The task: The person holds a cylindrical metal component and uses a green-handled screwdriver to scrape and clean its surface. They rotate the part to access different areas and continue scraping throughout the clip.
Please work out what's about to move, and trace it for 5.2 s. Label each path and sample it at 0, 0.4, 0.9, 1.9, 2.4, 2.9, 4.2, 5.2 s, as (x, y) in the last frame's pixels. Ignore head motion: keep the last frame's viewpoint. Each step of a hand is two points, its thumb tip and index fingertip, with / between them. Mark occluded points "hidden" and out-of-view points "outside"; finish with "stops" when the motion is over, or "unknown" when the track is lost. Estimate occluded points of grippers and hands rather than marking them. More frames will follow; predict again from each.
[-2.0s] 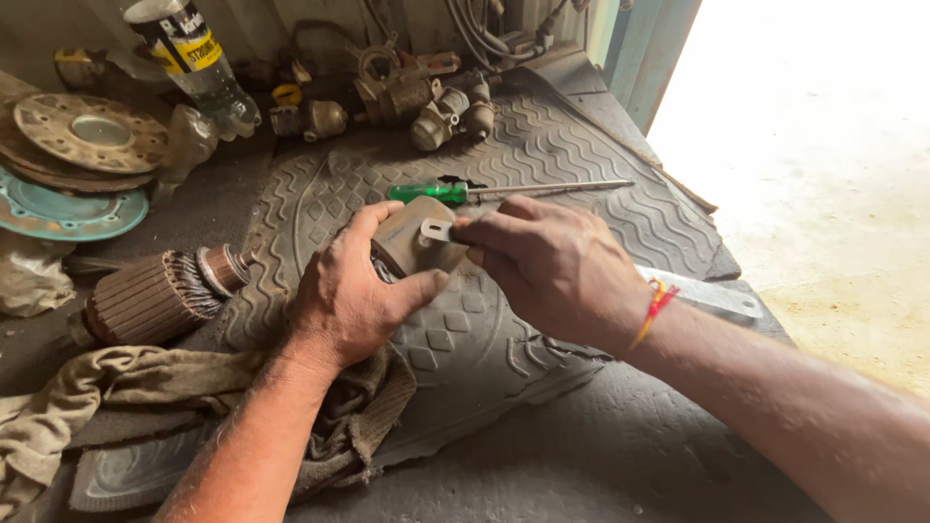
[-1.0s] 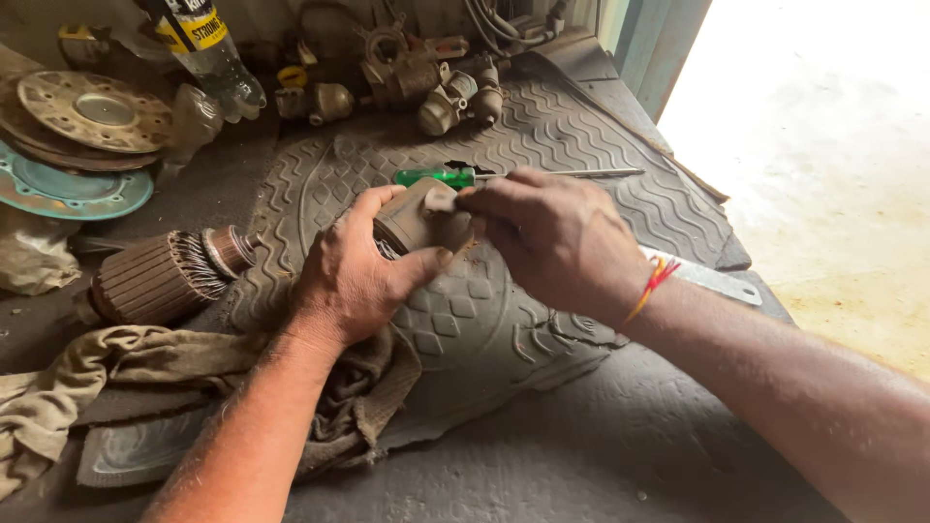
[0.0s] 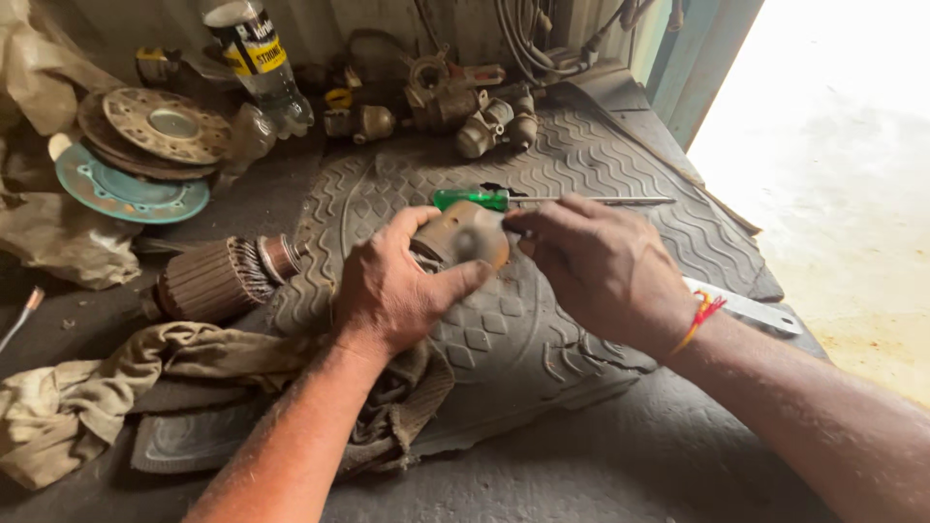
long flat hacksaw blade: (636, 275) (625, 290) (634, 274) (626, 272) (621, 293) (619, 293) (611, 287) (628, 271)
left hand: (489, 270)/(436, 212) (496, 271)/(443, 210) (499, 276)/(445, 215) (501, 280)/(449, 209) (481, 273)/(434, 210) (479, 273)/(435, 214) (466, 275)/(432, 217) (500, 286)/(435, 207)
right hand: (518, 254)/(504, 226) (497, 271)/(482, 242) (516, 252)/(497, 224) (519, 251)/(503, 229) (517, 264)/(499, 242) (509, 263)/(494, 240) (503, 267)/(487, 238) (516, 255)/(503, 228)

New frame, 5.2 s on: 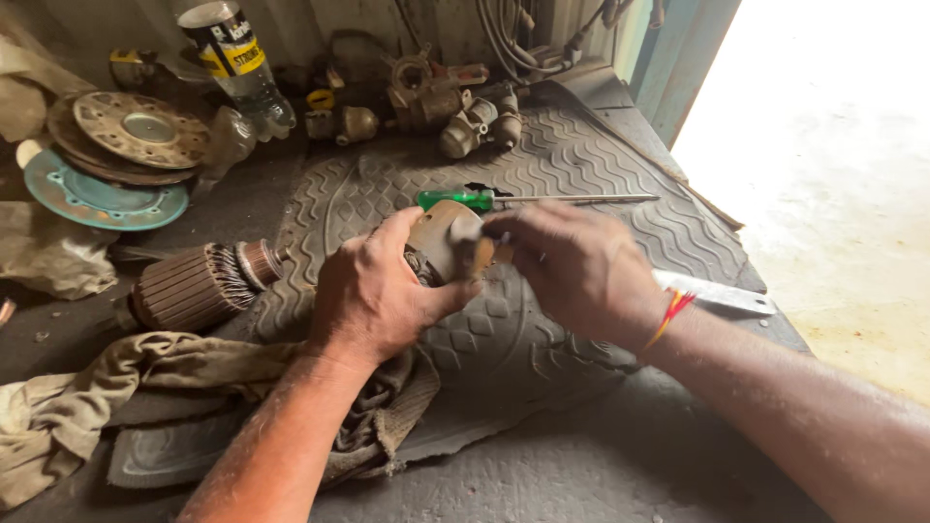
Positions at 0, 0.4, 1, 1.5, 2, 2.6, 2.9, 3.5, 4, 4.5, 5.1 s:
long flat hacksaw blade: (613, 269) (600, 284) (601, 269) (608, 268) (611, 262) (636, 260) (631, 263) (617, 269) (618, 253) (653, 266) (662, 281)
left hand: (487, 287)/(420, 208) (482, 278)/(420, 215) (480, 275)/(422, 220) (461, 312)/(448, 211) (451, 317)/(439, 216) (460, 312)/(434, 213) (458, 312)/(436, 218) (464, 310)/(437, 212) (458, 315)/(429, 216) (461, 300)/(429, 217) (466, 297)/(433, 212)
right hand: (502, 256)/(488, 229) (490, 260)/(472, 236) (492, 247)/(478, 224) (507, 263)/(487, 237) (499, 249)/(483, 227) (519, 225)/(505, 208) (510, 257)/(494, 239) (514, 257)/(493, 238) (496, 226)/(485, 213) (557, 255)/(547, 229) (556, 282)/(565, 250)

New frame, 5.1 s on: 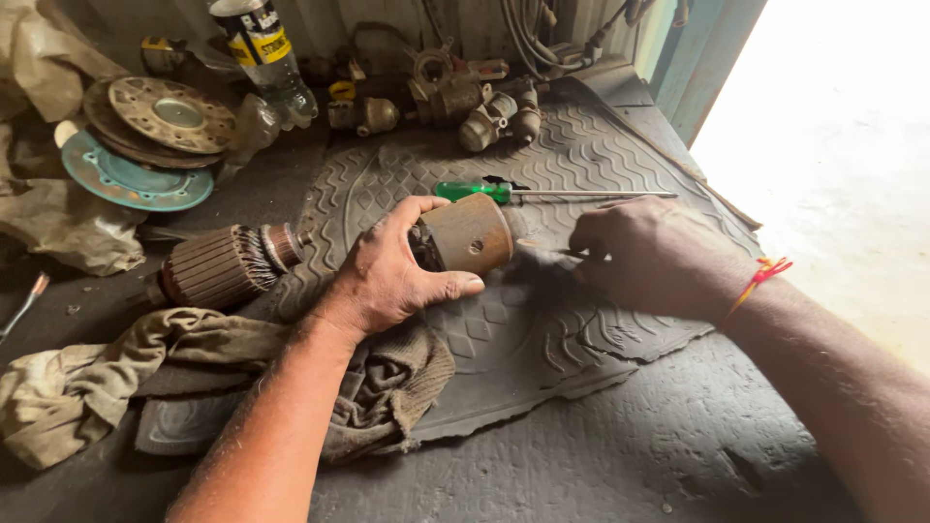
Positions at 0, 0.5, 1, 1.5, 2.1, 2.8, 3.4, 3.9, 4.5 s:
cylindrical metal motor housing: (464, 237) (463, 239) (476, 253) (475, 264) (472, 273) (470, 277) (457, 274) (462, 273) (449, 268)
long flat hacksaw blade: (676, 279) (688, 273) (679, 291) (679, 291) (679, 291) (679, 291) (620, 284) (637, 259) (627, 254)
left hand: (479, 289)/(449, 204) (470, 289)/(441, 203) (464, 302)/(465, 204) (466, 321)/(452, 212) (462, 333)/(445, 215) (446, 342)/(448, 216) (434, 334)/(439, 224) (441, 333)/(446, 221) (438, 330)/(433, 223)
right hand: (569, 277)/(578, 246) (579, 243)/(583, 242) (502, 312)/(495, 188) (488, 328)/(490, 219) (485, 341)/(487, 224) (485, 351)/(480, 235) (576, 261)/(596, 246) (578, 244)/(584, 216) (621, 171)/(604, 155)

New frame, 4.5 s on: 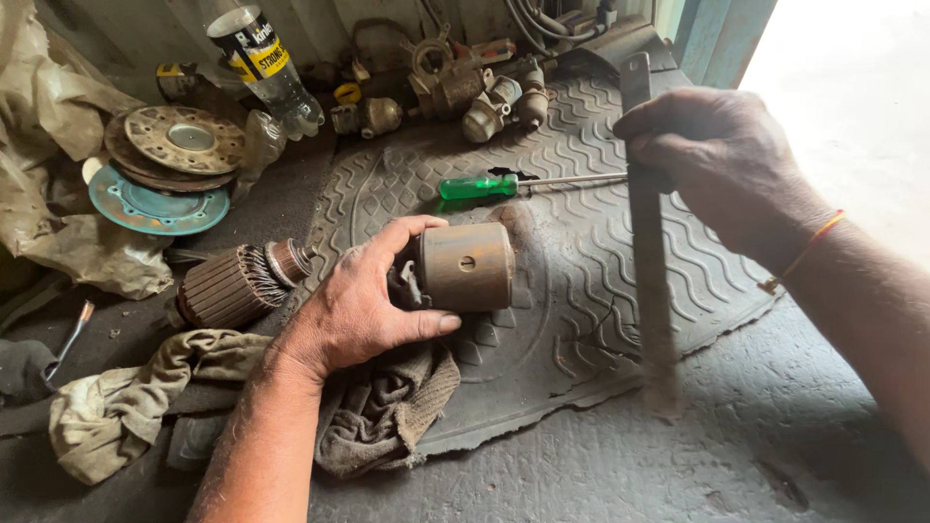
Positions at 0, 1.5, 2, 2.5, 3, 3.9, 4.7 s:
cylindrical metal motor housing: (461, 267) (466, 234) (468, 239) (473, 236) (476, 238) (467, 233) (482, 239)
long flat hacksaw blade: (648, 240) (620, 272) (586, 307) (593, 296) (594, 292) (588, 299) (598, 303)
left hand: (453, 331)/(442, 222) (487, 278)/(428, 202) (502, 283)/(432, 208) (512, 281)/(436, 206) (503, 284)/(440, 202) (500, 279)/(433, 207) (493, 285)/(450, 198)
right hand: (639, 148)/(620, 132) (565, 200)/(545, 172) (525, 239)/(494, 185) (525, 234)/(490, 189) (537, 237)/(500, 182) (536, 241)/(501, 188) (539, 231)/(511, 179)

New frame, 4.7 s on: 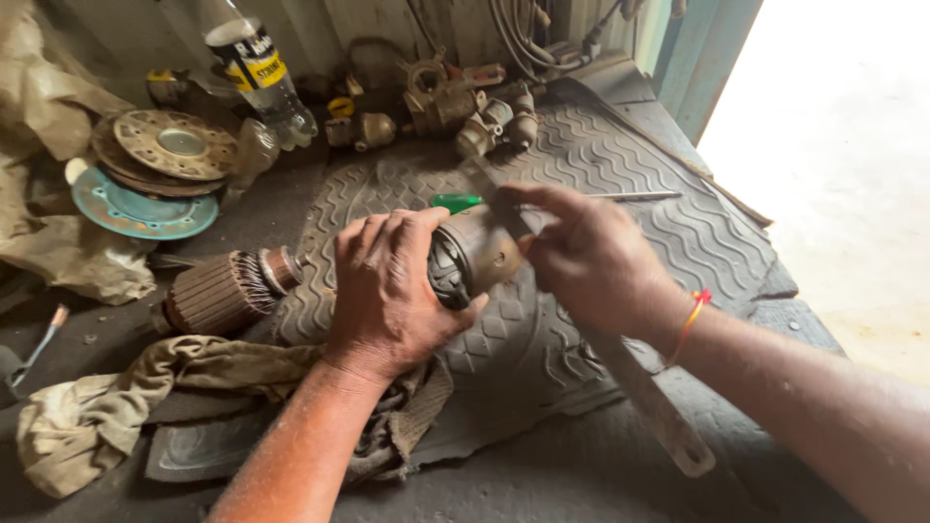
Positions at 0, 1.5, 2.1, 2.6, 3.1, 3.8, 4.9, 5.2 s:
long flat hacksaw blade: (586, 315) (589, 327) (588, 316) (578, 343) (589, 324) (582, 350) (730, 124) (589, 143)
left hand: (481, 298)/(443, 212) (495, 296)/(430, 228) (493, 292)/(434, 227) (494, 298)/(437, 238) (497, 289)/(437, 221) (494, 293)/(437, 244) (496, 299)/(441, 224) (496, 297)/(442, 222)
right hand: (528, 246)/(502, 195) (525, 269)/(496, 212) (522, 263)/(484, 206) (510, 271)/(472, 214) (514, 260)/(483, 204) (509, 268)/(481, 209) (705, 128)/(691, 135) (575, 222)/(578, 185)

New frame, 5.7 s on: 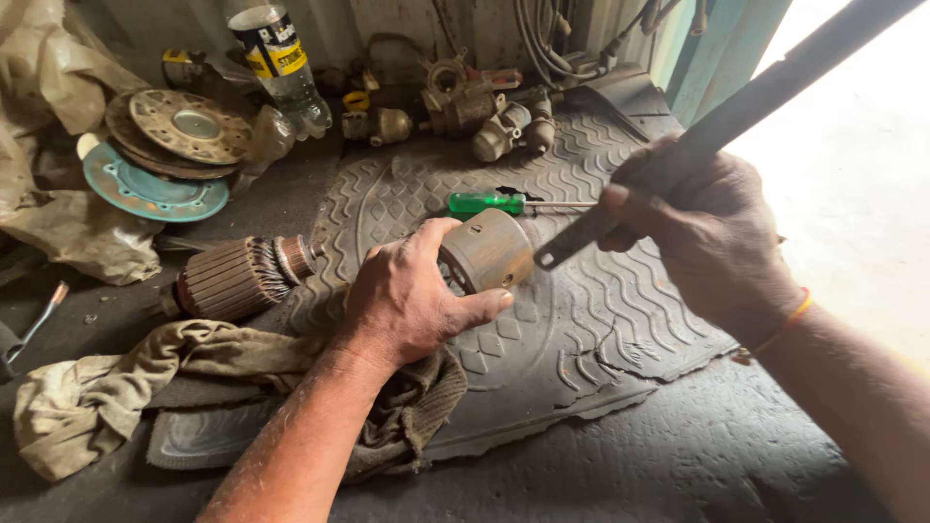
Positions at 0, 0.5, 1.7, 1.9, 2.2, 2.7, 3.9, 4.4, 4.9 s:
long flat hacksaw blade: (719, 126) (713, 136) (687, 142) (696, 152) (698, 147) (700, 170) (703, 131) (702, 137) (676, 140)
left hand: (511, 300)/(455, 221) (513, 296)/(455, 225) (515, 293)/(455, 221) (516, 291)/(451, 225) (515, 293)/(452, 222) (512, 293)/(452, 205) (513, 286)/(466, 224) (521, 281)/(475, 222) (519, 279)/(469, 231)
right hand: (625, 195)/(623, 180) (587, 199)/(594, 174) (574, 199)/(584, 180) (565, 204)/(572, 183) (578, 194)/(591, 174) (532, 248)/(533, 229) (552, 221)/(551, 207) (551, 212)/(549, 200) (546, 220)/(540, 216)

